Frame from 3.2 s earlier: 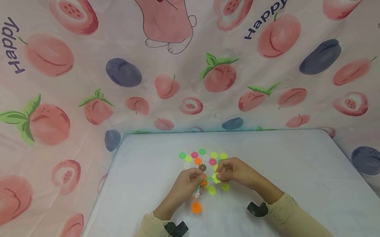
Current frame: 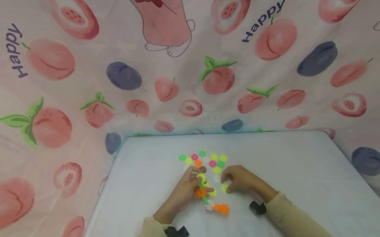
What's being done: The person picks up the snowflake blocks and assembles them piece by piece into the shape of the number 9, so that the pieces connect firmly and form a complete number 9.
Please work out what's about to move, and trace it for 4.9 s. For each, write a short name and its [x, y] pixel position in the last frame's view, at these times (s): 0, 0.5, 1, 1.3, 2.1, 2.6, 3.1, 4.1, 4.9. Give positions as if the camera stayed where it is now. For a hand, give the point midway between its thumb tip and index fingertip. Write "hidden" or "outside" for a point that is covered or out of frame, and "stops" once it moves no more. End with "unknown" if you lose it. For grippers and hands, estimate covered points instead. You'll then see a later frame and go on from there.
chain of linked snowflake blocks: [205, 200] [209, 204] [207, 200] [204, 201] [200, 202] [200, 203] [199, 204] [202, 200] [210, 198]
yellow snowflake block: [202, 178] [205, 182] [205, 177] [206, 179] [207, 180] [207, 181] [208, 184] [205, 178] [203, 177]
yellow snowflake block: [225, 188] [224, 186] [218, 179] [217, 176] [213, 174] [212, 174] [212, 176] [208, 173] [204, 171]
left hand: [203, 175] [206, 180] [205, 177] [207, 178] [208, 179] [208, 179] [209, 182] [205, 176] [206, 171]
right hand: [226, 188] [226, 186] [221, 177] [218, 175] [214, 178] [215, 180] [217, 182] [216, 172] [218, 177]

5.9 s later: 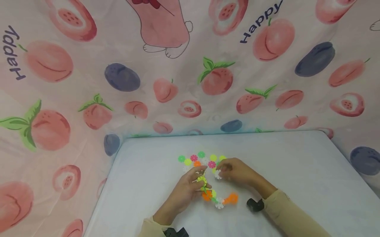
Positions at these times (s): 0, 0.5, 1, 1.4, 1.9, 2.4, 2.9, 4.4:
chain of linked snowflake blocks: [211, 198] [209, 203] [206, 201] [202, 202] [201, 201] [198, 200] [198, 201] [195, 199]
white snowflake block: [218, 174] [215, 168] [215, 169] [215, 172] [214, 173] [211, 173] [210, 174] [208, 173]
right hand: [219, 173] [216, 166] [215, 167] [215, 169] [215, 172] [214, 172] [213, 173] [210, 169]

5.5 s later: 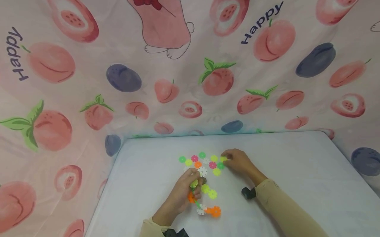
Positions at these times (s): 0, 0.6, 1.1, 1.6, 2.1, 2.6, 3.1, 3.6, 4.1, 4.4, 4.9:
chain of linked snowflake blocks: [194, 199] [197, 200] [202, 203] [203, 203] [205, 204] [205, 207] [204, 207] [201, 208] [201, 209] [207, 209] [207, 206]
yellow snowflake block: [194, 184] [195, 186] [196, 189] [197, 189] [198, 189] [199, 191] [198, 193] [198, 193] [198, 193] [201, 194] [199, 191]
white snowflake block: [203, 172] [202, 172] [201, 173] [202, 173] [202, 174] [203, 176] [204, 178] [204, 178] [204, 179] [206, 179] [202, 175]
yellow snowflake block: [224, 159] [228, 162] [229, 164] [224, 170] [217, 173] [211, 174] [210, 174] [209, 175] [209, 175] [210, 175] [205, 170]
right hand: [224, 159] [227, 163] [227, 166] [224, 170] [219, 173] [213, 173] [212, 176] [211, 179] [211, 179] [211, 178] [213, 168]

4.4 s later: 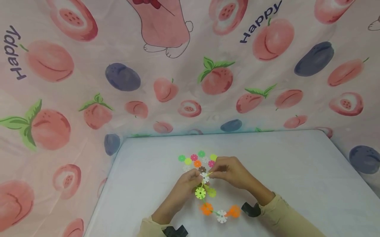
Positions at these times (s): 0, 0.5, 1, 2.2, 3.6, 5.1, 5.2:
chain of linked snowflake blocks: [206, 207] [206, 204] [209, 202] [210, 203] [203, 207] [209, 195] [209, 194]
yellow snowflake block: [209, 173] [204, 168] [203, 168] [203, 171] hidden hidden hidden
yellow snowflake block: [216, 172] [216, 172] [216, 171] [212, 168] [210, 172] [202, 164] [203, 164]
left hand: [204, 179] [201, 175] [200, 173] [201, 173] [204, 176] [198, 173] [198, 173]
right hand: [210, 176] [212, 167] [214, 168] [213, 167] [212, 171] [218, 169] [219, 170]

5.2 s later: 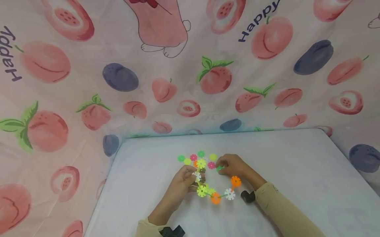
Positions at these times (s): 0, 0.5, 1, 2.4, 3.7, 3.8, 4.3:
chain of linked snowflake blocks: [209, 195] [210, 195] [211, 199] [211, 201] [196, 205] stops
yellow snowflake block: [202, 191] [203, 192] [205, 196] [206, 198] [196, 204] stops
white snowflake block: [197, 176] [197, 178] [197, 183] [199, 185] [196, 191] [196, 191] [192, 189]
yellow snowflake block: [202, 164] [200, 165] [200, 170] [203, 171] [202, 176] stops
green snowflake block: [220, 168] [221, 167] [218, 166] [208, 168] [207, 175] stops
right hand: [219, 170] [220, 168] [219, 167] [210, 170] [208, 178] stops

